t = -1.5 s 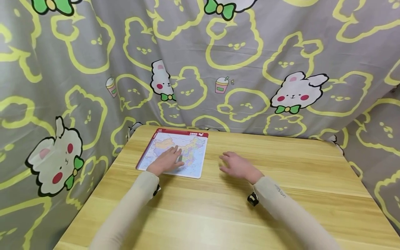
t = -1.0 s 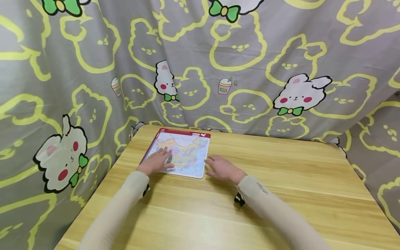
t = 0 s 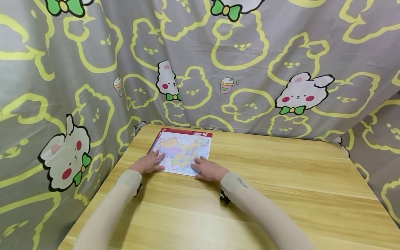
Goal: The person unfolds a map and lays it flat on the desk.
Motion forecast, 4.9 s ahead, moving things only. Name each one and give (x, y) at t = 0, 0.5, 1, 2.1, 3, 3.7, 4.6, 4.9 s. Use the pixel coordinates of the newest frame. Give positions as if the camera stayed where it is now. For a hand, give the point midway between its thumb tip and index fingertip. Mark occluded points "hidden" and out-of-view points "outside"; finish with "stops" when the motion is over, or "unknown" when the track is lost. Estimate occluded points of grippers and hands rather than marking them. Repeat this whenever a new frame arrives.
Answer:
folding map with red border: (179, 151) (182, 151) (188, 154) (203, 158) (216, 160) (226, 161) stops
right hand: (192, 173) (195, 173) (200, 176) (218, 184) (233, 185) (244, 187) (251, 183) (253, 181)

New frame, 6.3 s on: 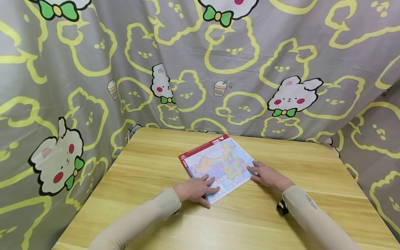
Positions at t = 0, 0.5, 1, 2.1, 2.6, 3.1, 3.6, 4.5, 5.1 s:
left hand: (217, 200) (221, 202) (226, 200) (198, 173) (197, 175) (197, 176) unknown
right hand: (251, 173) (251, 169) (250, 165) (230, 185) (218, 197) (216, 198) (219, 199) (232, 195) (236, 195)

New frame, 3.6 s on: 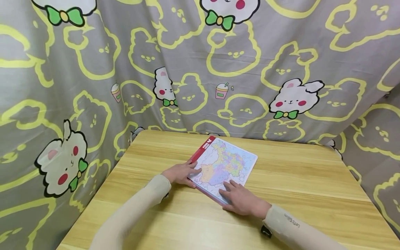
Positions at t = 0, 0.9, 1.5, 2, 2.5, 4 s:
folding map with red border: (220, 169) (224, 168) (224, 168) (226, 167) (229, 164) (232, 159)
right hand: (221, 201) (234, 197) (238, 197) (242, 192) (245, 187) (247, 182)

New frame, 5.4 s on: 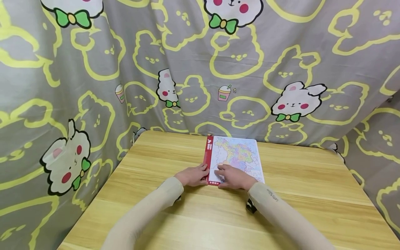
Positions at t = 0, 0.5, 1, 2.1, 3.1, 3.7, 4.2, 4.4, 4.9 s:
left hand: (210, 178) (210, 178) (210, 178) (211, 179) (201, 180) (188, 179) (179, 176) (177, 175) (173, 174)
right hand: (216, 181) (215, 180) (217, 177) (227, 170) (247, 163) (256, 160) (264, 161) (267, 163) (275, 167)

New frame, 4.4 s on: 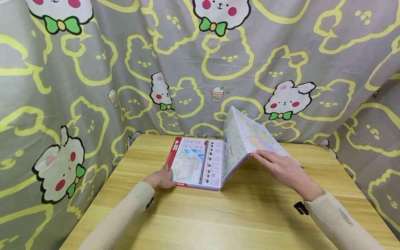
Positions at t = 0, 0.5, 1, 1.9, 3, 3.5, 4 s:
left hand: (173, 177) (169, 176) (165, 176) (160, 175) unknown
right hand: (260, 161) (268, 164) (275, 170) (274, 179) (267, 188) (262, 188) (262, 188)

